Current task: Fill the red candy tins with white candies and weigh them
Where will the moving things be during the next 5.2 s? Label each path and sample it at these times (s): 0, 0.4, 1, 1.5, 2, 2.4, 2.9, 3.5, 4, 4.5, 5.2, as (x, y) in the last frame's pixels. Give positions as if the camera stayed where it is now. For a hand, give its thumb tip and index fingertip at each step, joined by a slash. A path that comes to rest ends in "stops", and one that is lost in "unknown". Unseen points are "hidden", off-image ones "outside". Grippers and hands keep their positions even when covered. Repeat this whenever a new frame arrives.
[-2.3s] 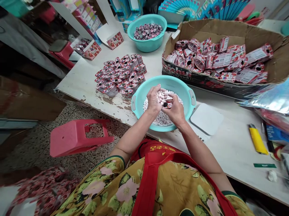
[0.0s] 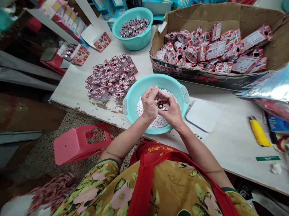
red strawberry-print candy tin: (163, 106) (162, 103) (209, 113) stops
red strawberry-print candy tin: hidden hidden hidden hidden (221, 59) (164, 106) (161, 105) (162, 104) (162, 104) (163, 104) (165, 104)
handful of white candies: (157, 101) hidden hidden hidden (149, 105) (150, 95) (154, 98) (156, 99) (159, 96) (159, 98) (144, 89)
left hand: (158, 84)/(161, 95) (158, 85)/(160, 94) (176, 116)/(175, 111) (155, 123)/(154, 124) (148, 92)/(151, 98) (143, 77)/(148, 87) (153, 79)/(153, 88) (156, 78)/(155, 89) (157, 76)/(158, 86) (158, 77)/(159, 88) (144, 70)/(149, 81)
right hand: (156, 109)/(160, 96) (157, 108)/(161, 91) (212, 106)/(222, 100) (204, 67)/(207, 66) (234, 60)/(226, 52) (159, 110)/(158, 101) (156, 108)/(156, 101) (157, 109)/(157, 101) (156, 108)/(158, 102) (158, 107)/(158, 101) (161, 110)/(162, 101)

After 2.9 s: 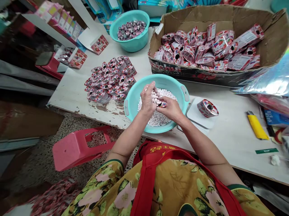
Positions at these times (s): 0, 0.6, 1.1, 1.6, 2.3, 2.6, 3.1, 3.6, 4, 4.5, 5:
red strawberry-print candy tin: (207, 109) (207, 109) (207, 109) (207, 109) (207, 109) (209, 108) (140, 77) (109, 99) (114, 100) hidden hidden
red strawberry-print candy tin: (161, 104) (163, 103) (162, 103) (163, 103) (165, 103) (253, 110) (211, 109) stops
red strawberry-print candy tin: hidden hidden hidden hidden hidden hidden hidden hidden (186, 45) (173, 101) (169, 102)
handful of white candies: (155, 97) (157, 98) (160, 95) (159, 96) (144, 89) hidden hidden hidden hidden hidden (152, 106)
left hand: (153, 79)/(153, 87) (157, 78)/(156, 88) (157, 75)/(158, 85) (158, 76)/(159, 87) (144, 70)/(149, 81) (202, 102)/(195, 103) (129, 74)/(126, 78) (113, 102)/(112, 107) (141, 99)/(140, 102) (171, 120)/(164, 113) (160, 109)/(157, 108)
right hand: (157, 108)/(156, 100) (157, 108)/(157, 101) (157, 107)/(158, 101) (159, 106)/(159, 100) (163, 108)/(163, 99) (242, 108)/(253, 99) (212, 103)/(224, 97) (176, 52)/(180, 56) (195, 39)/(194, 43) (170, 105)/(175, 95) (165, 106)/(165, 97)

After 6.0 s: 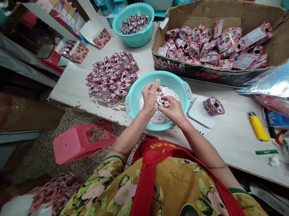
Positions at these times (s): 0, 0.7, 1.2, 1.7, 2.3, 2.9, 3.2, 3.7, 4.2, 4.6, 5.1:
red strawberry-print candy tin: (213, 107) (213, 107) (213, 107) (213, 107) (213, 107) (213, 107) (213, 107) (213, 107) (213, 107) (213, 107) (220, 99)
red strawberry-print candy tin: (164, 103) (167, 99) (171, 102) (238, 121) (246, 134) (251, 139) (250, 138) (246, 138) (247, 138) (246, 136) (240, 126)
handful of white candies: (159, 97) (164, 93) hidden hidden hidden hidden hidden hidden hidden hidden hidden
left hand: (159, 76)/(158, 88) (169, 75)/(165, 84) (162, 70)/(164, 76) (166, 118)/(166, 118) (191, 95)/(188, 95) (216, 106)/(220, 108) (220, 103)/(225, 104) (215, 101)/(215, 100) (223, 112)/(222, 110) (218, 105)/(217, 107) (210, 96)/(211, 100)
right hand: (159, 106)/(159, 99) (161, 104)/(163, 99) (166, 105)/(168, 98) (228, 120)/(240, 111) (240, 130)/(249, 126) (246, 134)/(254, 132) (244, 133)/(252, 130) (242, 133)/(251, 131) (241, 133)/(249, 131) (240, 132)/(248, 130) (231, 123)/(241, 118)

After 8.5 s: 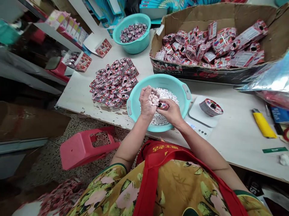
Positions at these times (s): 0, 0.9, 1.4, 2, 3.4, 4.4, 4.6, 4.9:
red strawberry-print candy tin: (163, 106) (166, 104) (169, 104) (247, 118) (259, 137) (257, 138) (261, 139) (255, 137)
handful of white candies: (154, 99) (160, 99) hidden hidden (158, 107) hidden hidden hidden
left hand: (150, 85)/(152, 88) (158, 77)/(160, 88) (165, 79)/(168, 87) (163, 107)/(161, 107) (164, 103)/(162, 106) (223, 95)/(213, 98) (205, 88)/(201, 91) (205, 96)/(201, 97)
right hand: (157, 110)/(157, 102) (161, 107)/(162, 101) (163, 107)/(165, 101) (237, 120)/(254, 113) (256, 135)/(270, 135) (255, 135)/(266, 136) (255, 137)/(269, 137) (250, 136)/(263, 135)

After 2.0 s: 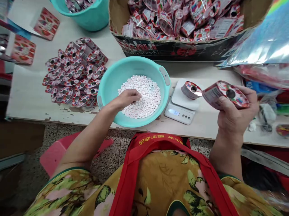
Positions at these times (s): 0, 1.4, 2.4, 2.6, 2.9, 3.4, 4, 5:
red strawberry-print candy tin: (191, 91) (191, 91) (191, 91) (191, 91) (191, 91) (195, 93) (136, 45) (86, 98)
red strawberry-print candy tin: (225, 97) (235, 112) (233, 114) (237, 113) (232, 113) (235, 113) (202, 90) (191, 88)
left hand: (142, 97)/(140, 97) (141, 93)/(140, 96) (202, 73)/(192, 78) (183, 67)/(179, 71) (184, 77)/(180, 79) (198, 92)/(196, 87) (128, 58)/(127, 60) (149, 92)/(150, 87)
right hand: (216, 100)/(232, 90) (233, 111)/(245, 109) (232, 111)/(241, 110) (232, 112)/(243, 110) (228, 112)/(239, 109) (232, 111)/(242, 110) (197, 93)/(206, 86) unknown

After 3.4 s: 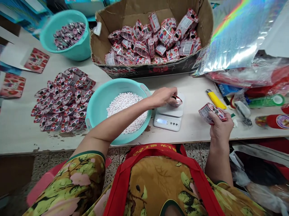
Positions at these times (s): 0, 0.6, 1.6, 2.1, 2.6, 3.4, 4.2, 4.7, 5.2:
red strawberry-print candy tin: (176, 101) (112, 73) (74, 122) hidden hidden hidden hidden hidden hidden
red strawberry-print candy tin: (212, 114) (180, 98) (173, 97) stops
red strawberry-print candy tin: hidden hidden hidden (131, 118) (129, 117) (125, 112) (129, 108) (128, 114) (130, 111)
handful of white candies: hidden hidden hidden hidden hidden (110, 110) (119, 106) (119, 111) (122, 110)
left hand: (176, 100)/(175, 96) (105, 85)/(106, 85) (135, 107)/(136, 101) (125, 110)/(122, 103) (144, 118)/(144, 117) (94, 96)/(105, 101) (107, 89)/(112, 98) (103, 91)/(113, 98) (108, 90)/(116, 95)
right hand: (209, 112)/(218, 109) (176, 101)/(183, 94) unknown

